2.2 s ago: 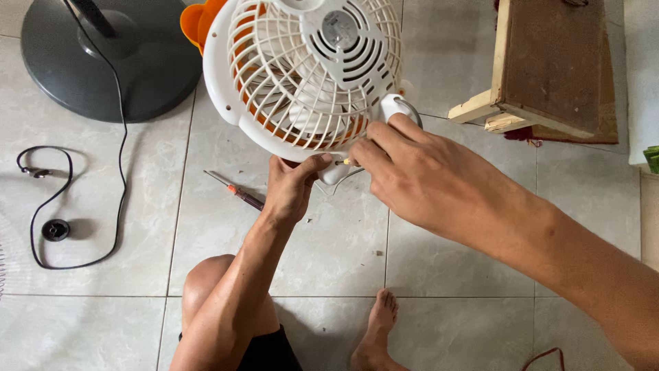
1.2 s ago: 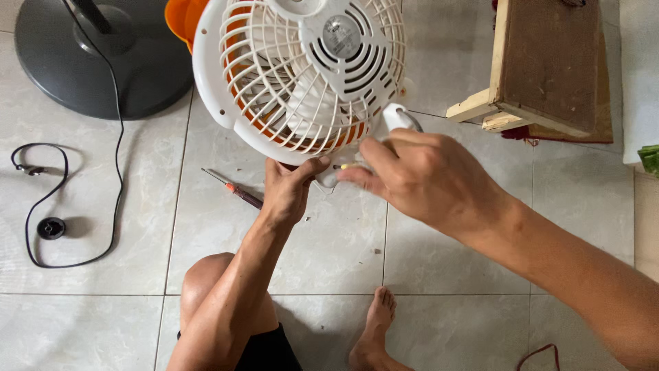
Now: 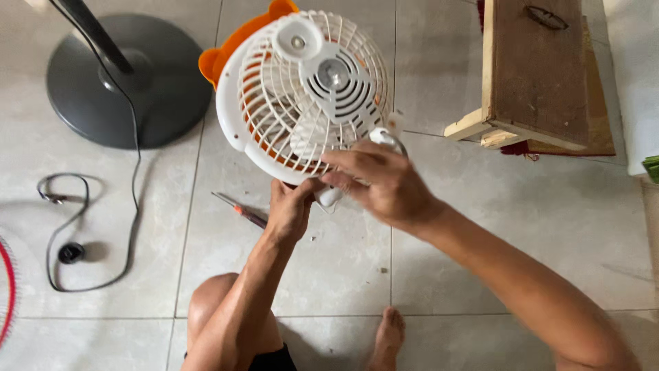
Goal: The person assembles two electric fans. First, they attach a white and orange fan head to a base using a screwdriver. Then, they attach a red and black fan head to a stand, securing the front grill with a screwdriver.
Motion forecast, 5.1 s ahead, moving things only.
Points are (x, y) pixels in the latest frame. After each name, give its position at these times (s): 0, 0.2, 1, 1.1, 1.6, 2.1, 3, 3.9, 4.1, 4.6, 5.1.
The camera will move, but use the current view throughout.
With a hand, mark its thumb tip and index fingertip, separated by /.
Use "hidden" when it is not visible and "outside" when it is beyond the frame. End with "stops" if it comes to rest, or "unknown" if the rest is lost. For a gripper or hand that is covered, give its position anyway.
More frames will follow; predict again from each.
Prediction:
white and orange fan: (304, 98) (300, 102) (323, 108) (319, 112) (322, 104) (318, 102) (313, 103) (318, 105) (319, 103) (322, 107) (316, 102)
small yellow and clear screwdriver: (348, 177) (346, 179) (357, 185) (360, 189) (361, 193) (361, 193) (364, 190) (366, 193) (374, 191) (367, 195) (379, 191)
left hand: (317, 180)/(317, 162) (316, 177)/(316, 161) (328, 186)/(331, 172) (330, 186)/(331, 171) (329, 183)/(327, 164) (327, 184)/(324, 166) (326, 183)/(325, 170) (328, 182)/(326, 173) (329, 185)/(325, 172) (330, 186)/(326, 171) (326, 182)/(320, 169)
right hand: (319, 181)/(314, 152) (338, 177)/(325, 151) (345, 191)/(342, 161) (360, 203)/(353, 182) (364, 195)/(380, 187) (371, 183)/(378, 188) (382, 184)/(386, 187) (373, 194)/(387, 189) (367, 196)/(380, 205) (376, 183)/(376, 185) (365, 189)/(378, 203)

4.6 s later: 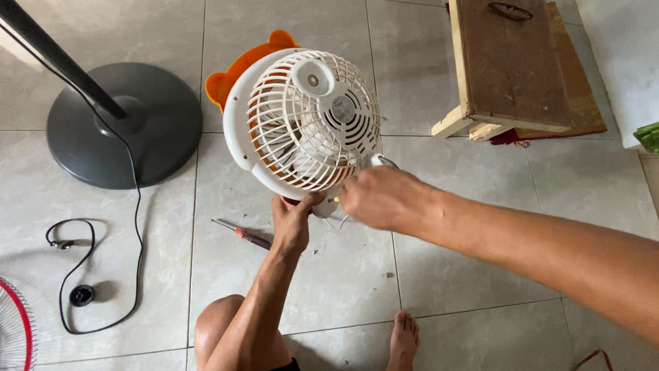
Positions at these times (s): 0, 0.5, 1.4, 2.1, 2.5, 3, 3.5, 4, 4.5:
white and orange fan: (301, 124) (295, 119) (287, 136) (279, 145) (266, 161) (297, 164) (336, 120) (313, 131) (277, 123)
small yellow and clear screwdriver: (338, 199) (348, 192) (363, 225) (362, 233) stops
left hand: (319, 197)/(315, 183) (315, 193)/(309, 182) (285, 190)/(291, 173) (258, 194)/(270, 168) (221, 203)/(238, 175) (219, 189)/(251, 170) (246, 200)/(252, 187) (336, 209)/(324, 179) (302, 206)/(304, 179)
right hand: (360, 187)/(361, 190) (351, 195)/(365, 207) (349, 242)/(353, 239) (312, 254)/(314, 251) (344, 206)/(339, 205) (368, 150)/(358, 147) (387, 161)/(378, 147) (393, 169)/(385, 162) (382, 188)/(379, 185)

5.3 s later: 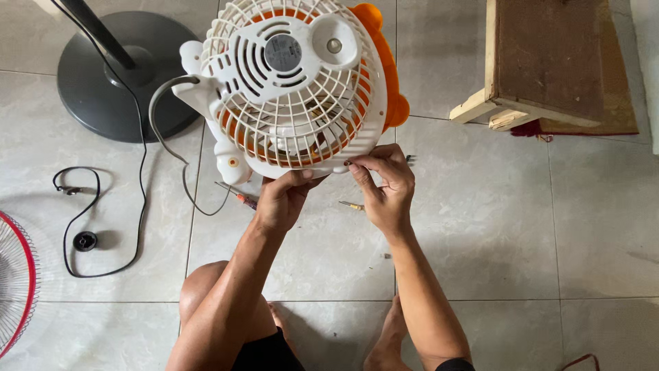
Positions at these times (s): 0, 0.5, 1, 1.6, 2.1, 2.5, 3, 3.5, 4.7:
white and orange fan: (293, 88) (302, 82) (311, 92) (315, 100) (316, 98) (309, 96) (308, 88) (315, 94) (318, 97)
small yellow and clear screwdriver: (355, 206) (355, 206) (355, 206) (355, 206) (355, 206) (355, 206) (370, 198) (384, 155) (328, 161)
small metal screw: (347, 163) (360, 150) (342, 158) (345, 159) (341, 158) (338, 163) (339, 164) (348, 173) (340, 174)
left hand: (305, 175)/(308, 149) (304, 165)/(316, 141) (300, 161)/(315, 138) (303, 161)/(315, 142) (303, 159)/(314, 143) (298, 165)/(309, 141) (299, 162)/(313, 141) (307, 173)/(316, 143) (308, 173)/(319, 143)
right hand: (351, 167)/(353, 160) (362, 156)/(360, 151) (346, 161)/(346, 153) (349, 161)/(346, 153) (349, 161)/(342, 151) (380, 170)/(381, 170) (382, 206)/(383, 200) (416, 156)/(437, 124) (351, 156)/(338, 131)

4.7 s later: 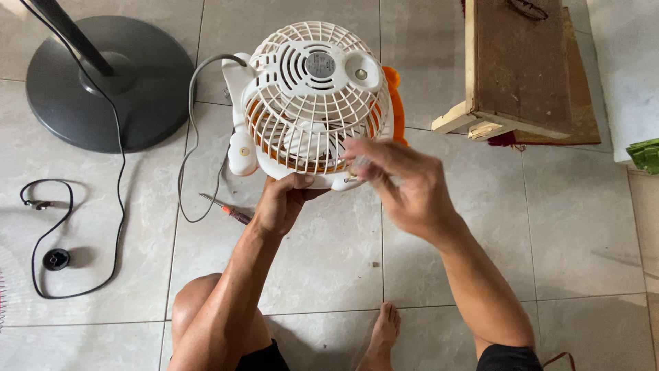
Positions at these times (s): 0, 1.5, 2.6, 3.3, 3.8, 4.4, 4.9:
white and orange fan: (315, 105) (321, 107) (332, 115) (324, 113) (324, 114) (319, 111) (321, 107)
small yellow and clear screwdriver: (358, 168) (358, 168) (366, 171) (363, 184) hidden hidden (357, 186)
right hand: (356, 163)/(346, 139) (359, 165)/(354, 150) (361, 167)/(358, 145) (385, 182)/(380, 177) (381, 173)/(379, 168) (384, 181)/(384, 185) (391, 188)/(391, 190)

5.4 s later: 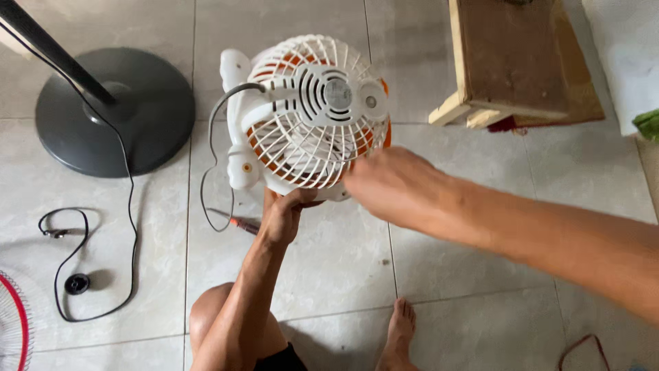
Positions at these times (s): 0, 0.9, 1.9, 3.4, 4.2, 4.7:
white and orange fan: (309, 116) (302, 119) (293, 148) (242, 137) (222, 135) (202, 131)
small yellow and clear screwdriver: hidden hidden (357, 222) (367, 235) stops
left hand: (308, 192)/(303, 161) (304, 193)/(301, 168) (286, 184)/(298, 167) (236, 187)/(230, 153) (213, 191)/(209, 158) (204, 191)/(199, 163)
right hand: (382, 183)/(378, 191) (368, 175)/(366, 183) (357, 233)/(360, 222) (323, 200)/(327, 192) (346, 155)/(355, 145) (288, 165)/(284, 151)

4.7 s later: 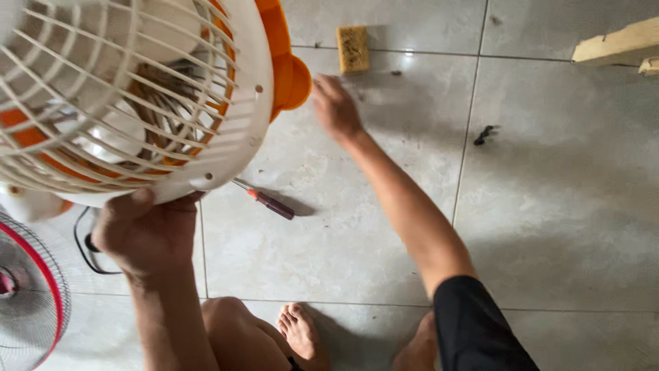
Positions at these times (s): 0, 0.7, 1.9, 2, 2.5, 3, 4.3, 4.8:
white and orange fan: (129, 93) (183, 60) (260, 62) (257, 66) (248, 66) (235, 53) (214, 104) (235, 101)
small metal screw: hidden hidden hidden hidden (468, 191) (423, 200) (260, 222) (275, 196)
left hand: (143, 200)/(138, 145) (198, 192)/(203, 154) (295, 226)/(291, 170) (302, 219)/(296, 167) (263, 216)/(263, 158) (259, 190)/(266, 163) (252, 207)/(250, 166) (232, 192)/(251, 141)
right hand: (317, 99)/(311, 79) (313, 125)/(312, 111) (393, 165)/(401, 163) (388, 166)/(393, 166) (482, 192)/(489, 190) (426, 192)/(437, 194) (269, 219)/(261, 221) (412, 179)/(411, 176)

